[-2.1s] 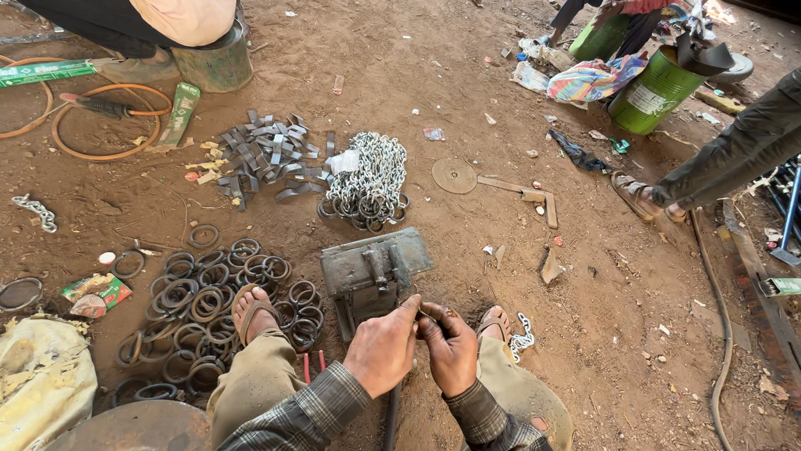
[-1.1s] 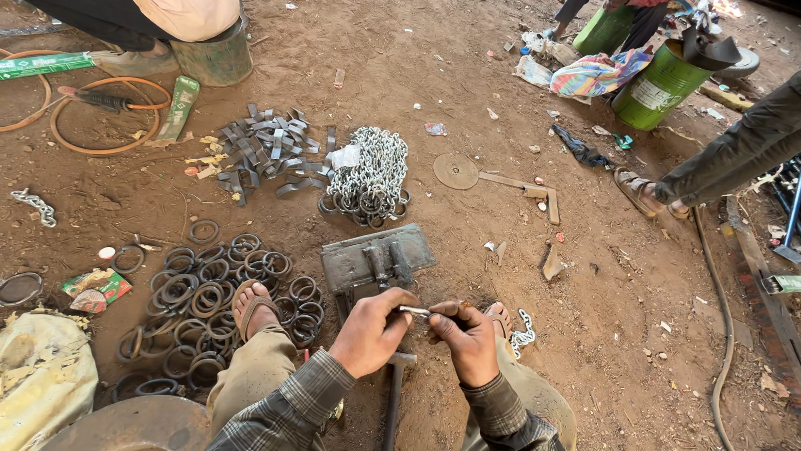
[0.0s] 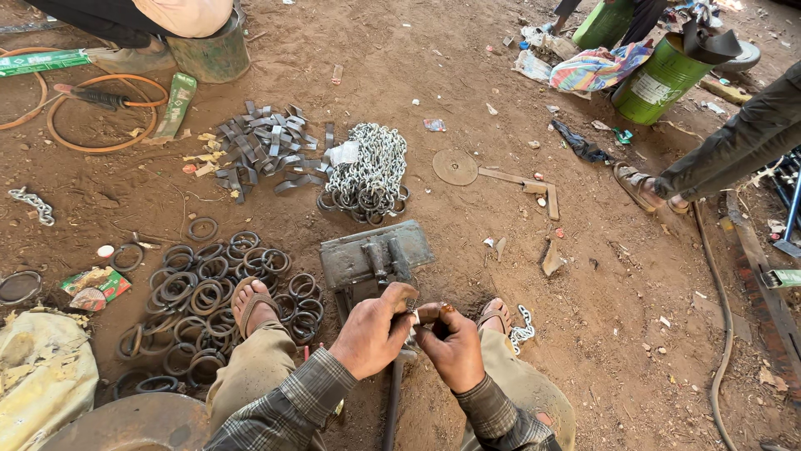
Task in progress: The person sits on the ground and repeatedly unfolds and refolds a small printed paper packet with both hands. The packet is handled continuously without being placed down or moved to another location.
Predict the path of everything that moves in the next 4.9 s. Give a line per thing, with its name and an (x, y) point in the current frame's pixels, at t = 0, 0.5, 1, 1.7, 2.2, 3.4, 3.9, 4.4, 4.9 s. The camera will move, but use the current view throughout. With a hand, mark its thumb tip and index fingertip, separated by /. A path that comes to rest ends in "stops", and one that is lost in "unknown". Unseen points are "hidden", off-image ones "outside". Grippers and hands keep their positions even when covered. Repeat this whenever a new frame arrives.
small printed paper packet: (413, 318) (420, 318) (418, 324) (426, 326) (423, 321) (424, 324) (419, 319) (412, 336) (412, 342)
left hand: (411, 318)/(413, 292) (409, 322)/(415, 295) (408, 321)/(407, 310) (408, 320)/(406, 310) (402, 318)/(408, 294) (391, 305)/(397, 305) (390, 301)/(388, 292) (402, 322)/(411, 298) (407, 324)/(409, 314)
right hand: (416, 330)/(415, 317) (421, 330)/(422, 310) (432, 325)/(428, 312) (445, 314)/(447, 305) (457, 310)/(454, 305) (473, 316)/(473, 309) (453, 319)/(454, 306) (421, 335)/(423, 326) (417, 337)/(418, 329)

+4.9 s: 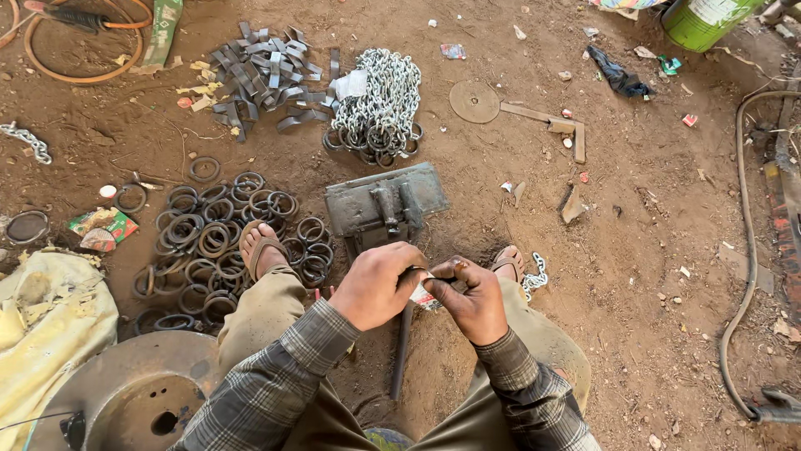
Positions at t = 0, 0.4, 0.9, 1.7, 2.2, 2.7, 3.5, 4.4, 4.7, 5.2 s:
small printed paper packet: (423, 292) (405, 272) (411, 269) (414, 303) (414, 300) (407, 304) (411, 279) (422, 276) (422, 279) (418, 267)
left hand: (419, 275)/(420, 264) (391, 245)/(389, 240) (401, 264)/(401, 251) (416, 293)/(414, 287) (417, 289)/(418, 278) (418, 286)/(415, 279) (410, 257)/(412, 239) (422, 263)/(412, 255) (424, 267)/(413, 260) (419, 254)/(408, 237)
right hand: (428, 287)/(430, 278) (438, 285)/(437, 280) (450, 275)/(447, 271) (428, 290)/(429, 287) (430, 289)/(429, 283) (431, 286)/(431, 283) (423, 290)/(422, 270) (441, 282)/(437, 272) (440, 284)/(438, 276) (433, 290)/(434, 281)

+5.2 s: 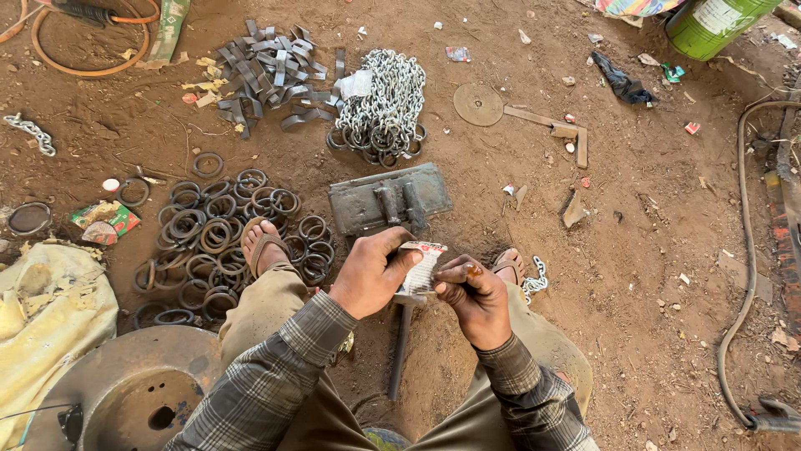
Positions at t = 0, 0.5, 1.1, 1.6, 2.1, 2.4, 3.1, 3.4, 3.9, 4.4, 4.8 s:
small printed paper packet: (421, 267) (403, 251) (435, 292) (440, 273) (430, 309) (434, 308) (421, 317) (415, 307) (406, 281) (414, 280) (413, 269)
left hand: (422, 253)/(411, 237) (406, 237)/(397, 228) (427, 294)/(424, 279) (417, 254)/(402, 252) (431, 282)/(417, 272) (429, 286)/(420, 267) (429, 279)/(414, 270) (422, 272)/(412, 265) (404, 246)/(393, 241) (407, 250)/(396, 244) (405, 243)/(394, 239)
right hand: (435, 290)/(436, 281) (419, 328)/(414, 322) (456, 276)/(455, 270) (470, 265)/(468, 262) (431, 288)/(431, 282) (436, 285)/(435, 279) (425, 293)/(422, 286) (423, 294)/(421, 287) (431, 294)/(428, 280) (444, 285)/(438, 280) (432, 291)/(440, 262)

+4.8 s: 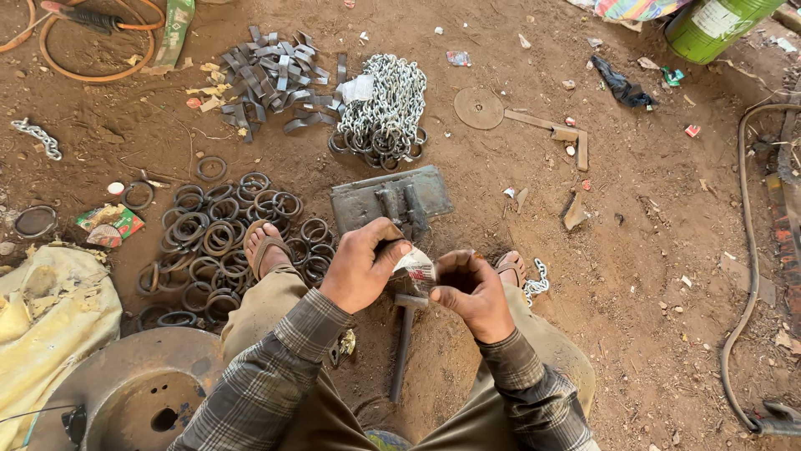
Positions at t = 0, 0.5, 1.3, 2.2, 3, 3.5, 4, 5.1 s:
small printed paper packet: (416, 271) (425, 272) (419, 302) (426, 297) (451, 279) (424, 252) (420, 290) (413, 286)
left hand: (407, 245)/(397, 241) (405, 258)/(395, 246) (426, 286)/(420, 276) (423, 284)/(419, 274) (405, 265)/(402, 262) (424, 250)/(418, 243) (419, 272)/(412, 265) (391, 267)/(393, 259)
right hand: (434, 293)/(442, 263) (454, 269)/(452, 265) (441, 277)/(442, 278) (457, 274)/(452, 270) (484, 259)/(480, 258) (432, 233)/(436, 232) (427, 272)/(431, 274) (448, 280)/(452, 279)

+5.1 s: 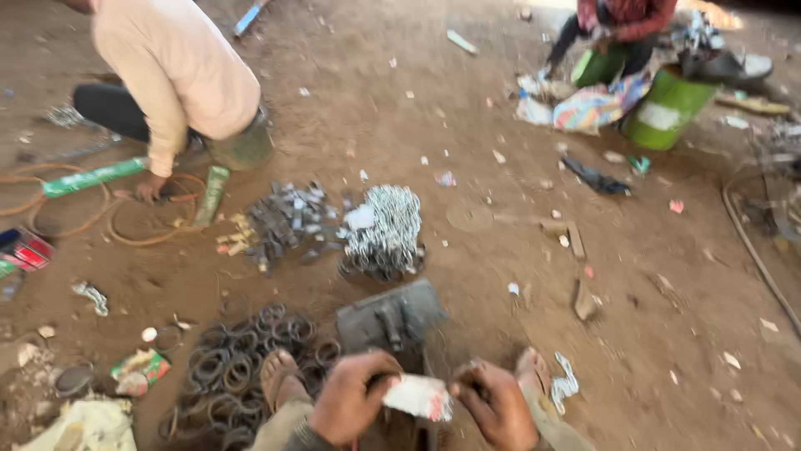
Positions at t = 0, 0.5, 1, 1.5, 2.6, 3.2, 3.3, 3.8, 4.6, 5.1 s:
small printed paper packet: (418, 397) (422, 421) (430, 424) (430, 428) (432, 427) (434, 439) (432, 439) (430, 431) (422, 434) outside
left hand: (393, 379)/(395, 371) (412, 401)/(412, 392) (417, 392)/(418, 382) (419, 396)/(420, 385) (425, 390)/(428, 383) (416, 405)/(432, 400) (416, 405)/(432, 400) (418, 404)/(432, 398) (412, 401)/(414, 390) outside/(420, 438)
right hand: (452, 386)/(456, 385) (428, 407)/(429, 396) (434, 400)/(433, 393) (436, 398)/(436, 390) (453, 393)/(449, 386) (462, 410)/(459, 402) (462, 412)/(457, 403) (452, 409)/(447, 395) (442, 412)/(434, 398) outside/(443, 444)

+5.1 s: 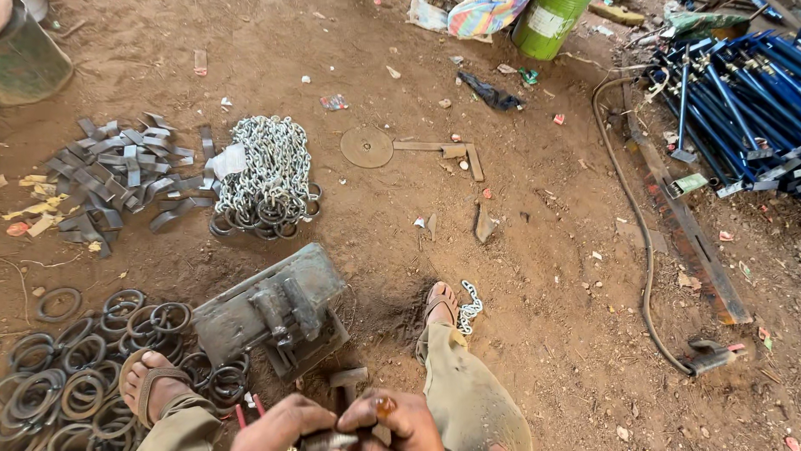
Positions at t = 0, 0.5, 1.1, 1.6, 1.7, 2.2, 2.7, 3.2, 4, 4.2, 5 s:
small printed paper packet: (333, 441) (345, 450) outside (329, 450) (328, 449) (330, 449) (332, 450) outside outside outside (329, 445)
left hand: (321, 436)/(327, 412) (326, 448)/(331, 427) (325, 449)/(327, 427) (323, 438)/(319, 424) (321, 436)/(317, 426) (322, 431)/(323, 419) (320, 431)/(325, 418) (306, 436)/(327, 423) (306, 432)/(326, 420) (306, 431)/(326, 419) (299, 429)/(317, 411)
right hand: (347, 436)/(348, 426) (354, 431)/(346, 440) (347, 436)/(343, 429) (336, 431)/(341, 423) (338, 431)/(343, 420) (341, 429)/(343, 419) (347, 420)/(348, 415) (351, 420)/(351, 414) (352, 420)/(345, 413) (349, 426)/(345, 415) (352, 408)/(350, 396)

